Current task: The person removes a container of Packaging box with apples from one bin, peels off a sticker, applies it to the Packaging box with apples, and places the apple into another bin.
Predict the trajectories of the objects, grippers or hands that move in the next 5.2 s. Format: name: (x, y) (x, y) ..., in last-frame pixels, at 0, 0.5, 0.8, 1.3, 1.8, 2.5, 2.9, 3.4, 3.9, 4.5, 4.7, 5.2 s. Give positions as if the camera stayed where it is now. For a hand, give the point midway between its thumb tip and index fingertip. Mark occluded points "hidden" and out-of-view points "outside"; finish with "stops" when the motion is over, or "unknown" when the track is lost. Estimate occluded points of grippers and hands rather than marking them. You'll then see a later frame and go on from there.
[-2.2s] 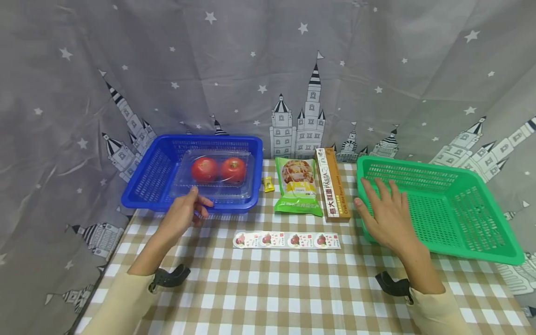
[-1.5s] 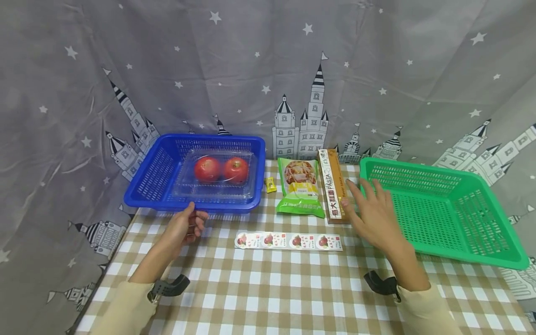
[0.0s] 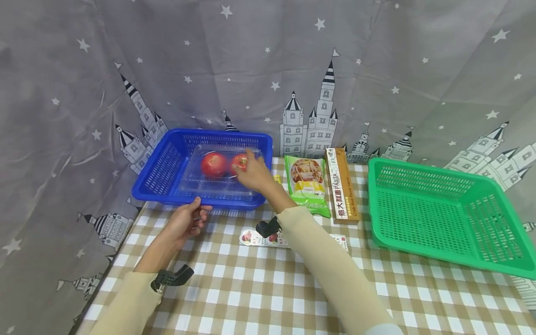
clear plastic box with two apples: (219, 171) (214, 169) (213, 168) (213, 168) (211, 168) (211, 160) (214, 163) (225, 168) (242, 178) (266, 207) (271, 217) (288, 247)
right hand: (231, 156) (227, 160) (229, 161) (231, 164) (233, 162) (236, 154) (243, 156) (260, 162) (279, 173) (305, 203) (311, 215) (330, 245)

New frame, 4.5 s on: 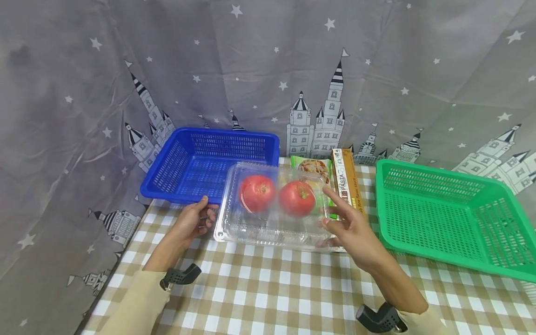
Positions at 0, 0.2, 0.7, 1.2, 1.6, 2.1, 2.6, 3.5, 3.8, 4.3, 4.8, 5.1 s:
clear plastic box with two apples: (275, 207) (279, 217) (296, 247) (307, 270) (305, 282) stops
fruit label sticker: (257, 237) (257, 237) (257, 237) (257, 237) (257, 237) (257, 237) (257, 237) (259, 233) (262, 227) (272, 225) (280, 223) (277, 225)
strip of fruit stickers: (298, 240) (298, 240) (298, 240) (298, 240) (298, 240) (298, 240) (298, 240) (299, 235) (301, 232) (303, 230) (341, 235) (339, 235)
left hand: (203, 203) (204, 203) (203, 203) (203, 202) (203, 202) (203, 203) (229, 224) (239, 233) (242, 225) (253, 221) (264, 220) (260, 220)
right hand: (313, 203) (319, 216) (338, 246) (346, 269) (338, 280) (336, 281) (343, 276) (340, 241) (327, 227) (278, 219) (267, 220) (270, 222)

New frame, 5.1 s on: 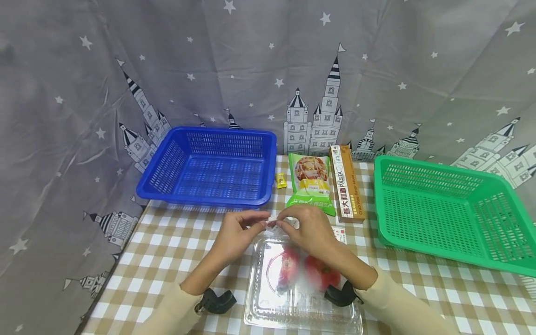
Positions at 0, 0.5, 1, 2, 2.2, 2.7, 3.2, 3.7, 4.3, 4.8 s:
fruit label sticker: (275, 224) (280, 228) (290, 227) (310, 266) (308, 269) (307, 276) stops
strip of fruit stickers: (338, 234) (300, 228) stops
left hand: (258, 219) (262, 222) (248, 220) (251, 259) (252, 271) (253, 276) stops
right hand: (268, 221) (271, 226) (280, 226) (306, 255) (304, 258) (306, 270) (300, 271) stops

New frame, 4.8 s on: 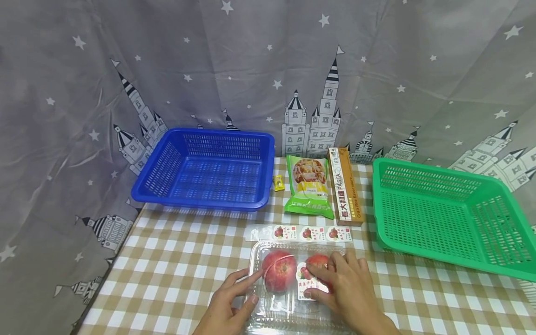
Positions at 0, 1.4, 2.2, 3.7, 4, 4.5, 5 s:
clear plastic box with two apples: (301, 287) (302, 287) (308, 282) (379, 212) (393, 206) (424, 207) (442, 211)
fruit label sticker: (307, 281) (307, 279) (312, 272) (384, 200) (398, 193) (431, 194) (451, 200)
left hand: (252, 282) (251, 284) (254, 277) (323, 201) (338, 194) (371, 192) (393, 194)
right hand: (295, 278) (386, 250) (400, 255) (399, 255) stops

